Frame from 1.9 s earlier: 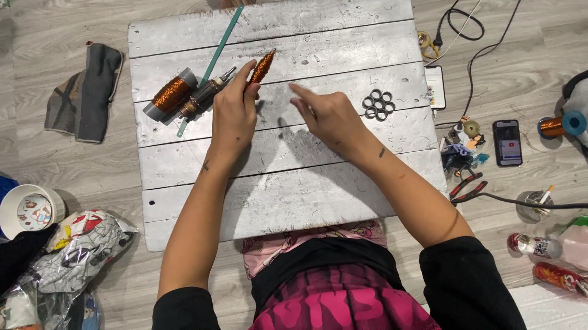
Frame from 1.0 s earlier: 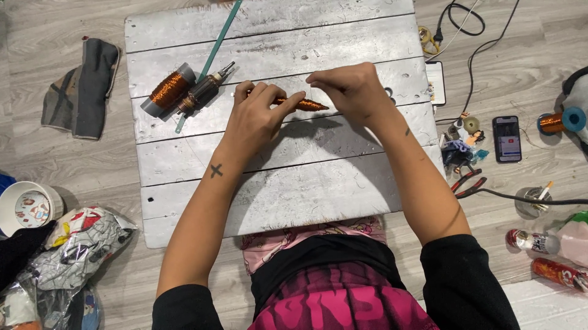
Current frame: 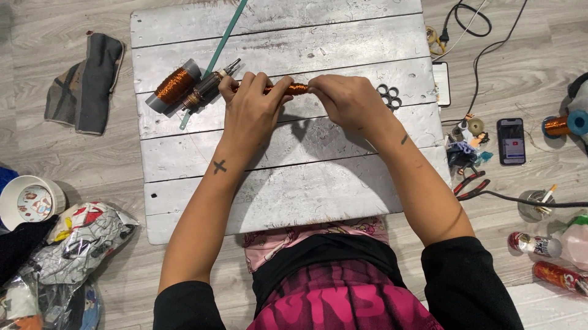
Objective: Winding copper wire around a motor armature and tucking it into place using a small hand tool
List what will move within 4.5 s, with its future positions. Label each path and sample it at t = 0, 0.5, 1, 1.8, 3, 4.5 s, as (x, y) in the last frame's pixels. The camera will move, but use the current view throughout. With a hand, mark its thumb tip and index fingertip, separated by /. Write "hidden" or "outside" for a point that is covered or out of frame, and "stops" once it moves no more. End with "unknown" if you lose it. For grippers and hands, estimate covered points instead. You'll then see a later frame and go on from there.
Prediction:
slim pointed stick wound with copper wire: (274, 89) (283, 97) (279, 97) (279, 104) (273, 98) (276, 108)
left hand: (292, 93)/(290, 80) (302, 99)/(301, 91) (298, 99)/(298, 87) (315, 115)/(293, 105) (305, 97)/(287, 92) (310, 119)/(291, 111)
right hand: (314, 86)/(310, 88) (317, 84)/(310, 91) (320, 78)/(314, 82) (320, 75)/(323, 77) (298, 94)/(294, 85) (333, 69)/(334, 71)

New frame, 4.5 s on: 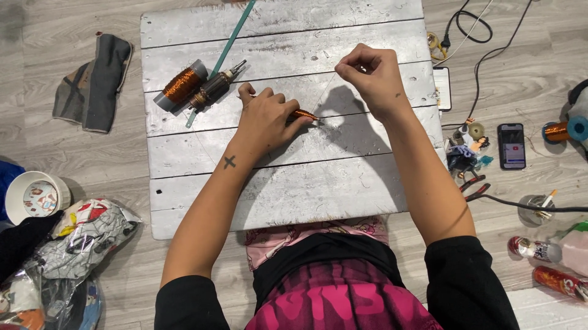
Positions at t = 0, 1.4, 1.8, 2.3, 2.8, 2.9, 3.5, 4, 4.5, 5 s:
slim pointed stick wound with copper wire: (280, 107) (272, 113) (275, 123) (281, 128) (275, 130) stops
metal motor armature: (216, 88) (216, 88) (216, 88) (216, 88) (213, 85) (215, 86) (252, 80) (265, 87) (271, 94) (268, 103)
left hand: (313, 119)/(295, 111) (303, 112)/(284, 113) (303, 123)/(287, 119) (293, 117)/(271, 106) (219, 91)/(213, 78) (212, 87)/(212, 78) (256, 83)/(257, 62) (264, 84)/(272, 72) (272, 89)/(275, 84) (269, 95)/(274, 97)
right hand: (337, 70)/(338, 72) (306, 89)/(302, 93) (305, 89)/(297, 92) (302, 91)/(297, 96) (300, 92)/(295, 94) (300, 93)/(294, 92) (298, 99)/(287, 90) (290, 96)/(282, 85) (294, 95)/(283, 90) (282, 104)/(277, 101)

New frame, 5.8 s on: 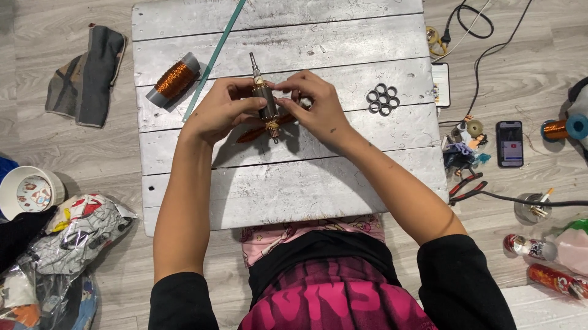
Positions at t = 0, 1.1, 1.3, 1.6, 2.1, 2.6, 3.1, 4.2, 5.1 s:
slim pointed stick wound with copper wire: (272, 126) (291, 112) (299, 105) (318, 85) (328, 70) (332, 90) (323, 96) stops
metal motor armature: (266, 102) (254, 99) (252, 97) (256, 95) (267, 95) (271, 106) (271, 109) (283, 113) (279, 124)
left hand: (266, 101)/(271, 89) (256, 92)/(262, 85) (253, 94)/(260, 80) (254, 95)/(261, 75) (267, 103)/(270, 77) (278, 109)/(273, 94) (276, 111)/(271, 102) (284, 119)/(281, 104) (269, 139)/(276, 120)
right hand: (278, 99)/(276, 89) (290, 113)/(298, 124) (300, 105)/(308, 109) (317, 88)/(322, 89) (324, 77)/(298, 53) (316, 97)/(302, 86) (298, 104)/(275, 89) (290, 102)/(289, 98) (292, 111)/(285, 112)

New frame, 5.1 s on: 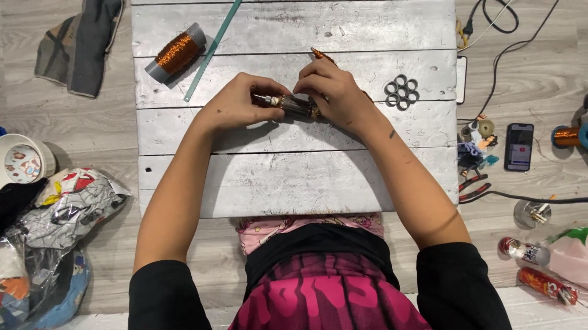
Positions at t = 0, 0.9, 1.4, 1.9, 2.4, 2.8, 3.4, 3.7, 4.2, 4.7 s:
slim pointed stick wound with copper wire: (343, 77) (343, 77) (343, 77) (342, 80) (342, 73) (341, 69) (324, 75) (331, 91) (314, 116) (327, 115)
metal motor armature: (296, 106) (299, 106) (301, 106) (300, 108) (301, 114) (307, 113) (308, 108) (289, 79) (275, 58) (285, 70)
left hand: (279, 120)/(288, 100) (284, 116)/(290, 97) (284, 122)/(292, 74) (282, 120)/(295, 90) (285, 124)/(300, 106) (290, 126)/(308, 90) (292, 124)/(305, 95) (282, 96)/(281, 66) (269, 75)/(266, 50) (275, 84)/(277, 62)
right hand: (307, 91)/(299, 91) (300, 97)/(293, 97) (302, 86)/(297, 85) (325, 75)/(329, 43) (342, 69)/(315, 44) (341, 69)/(310, 41) (301, 93)/(288, 51) (315, 88)/(307, 76) (297, 117)/(273, 92) (300, 122)/(284, 97)

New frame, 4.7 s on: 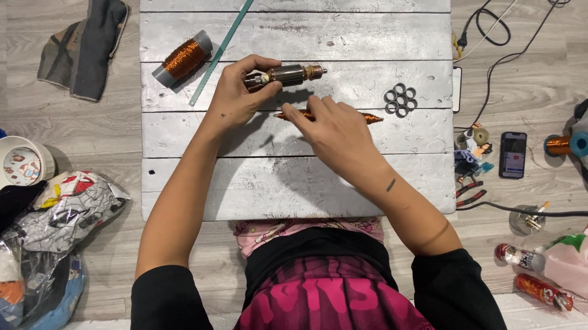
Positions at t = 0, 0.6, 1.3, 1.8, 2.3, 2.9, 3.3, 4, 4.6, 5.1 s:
slim pointed stick wound with copper wire: (329, 117) (341, 94) (351, 80) (348, 84) (346, 90) (339, 88) (322, 100) (326, 107) (337, 92) (335, 92)
metal motor armature: (288, 75) (297, 88) (315, 110) (320, 118) (318, 120) (306, 103) (289, 80) (293, 79) (308, 100) (311, 107)
left hand: (278, 88)/(280, 68) (290, 99)/(294, 76) (300, 121)/(287, 79) (301, 132)/(309, 100) (302, 132)/(317, 109) (293, 115)/(302, 89) (281, 95)/(284, 69) (284, 92)/(290, 69) (295, 112)/(296, 69) (300, 117)/(284, 77)
right hand: (302, 125)/(288, 101) (314, 93)/(299, 82) (320, 83)/(310, 64) (319, 85)/(306, 67) (323, 92)/(307, 74) (319, 99)/(303, 74) (306, 106)/(298, 103) (307, 112)/(298, 92) (317, 97)/(314, 79) (322, 95)/(311, 75)

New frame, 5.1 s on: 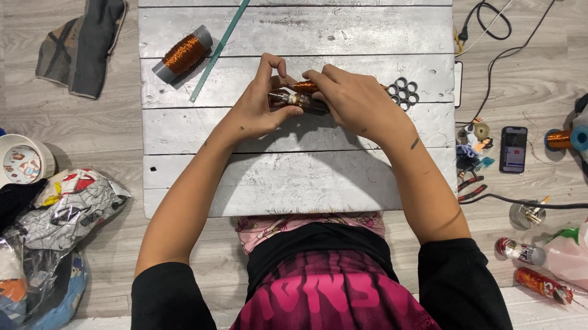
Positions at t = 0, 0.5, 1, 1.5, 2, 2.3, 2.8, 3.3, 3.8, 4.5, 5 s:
slim pointed stick wound with copper wire: (334, 88) (337, 88) (343, 85) (331, 78) (329, 95) (328, 119) stops
metal motor armature: (311, 104) (316, 109) (314, 110) (306, 97) (307, 84) (311, 68) (288, 53) (290, 66) (300, 81) (302, 90) (301, 90)
left hand: (299, 114)/(283, 73) (300, 121)/(286, 105) (295, 122)/(305, 82) (291, 108)/(299, 79) (294, 98)/(298, 66) (302, 86)/(302, 53) (276, 68)/(280, 41) (276, 81)/(282, 56) (287, 93)/(291, 64) (288, 105)/(304, 70) (290, 102)/(297, 81)
right hand: (322, 92)/(310, 71) (339, 111)/(308, 74) (329, 93)/(310, 75) (324, 88)/(294, 73) (316, 106)/(313, 69) (307, 89)/(299, 89) (294, 91)/(284, 86) (296, 104)/(290, 91) (307, 74)/(300, 73) (304, 67)/(302, 67) (311, 62)/(306, 54)

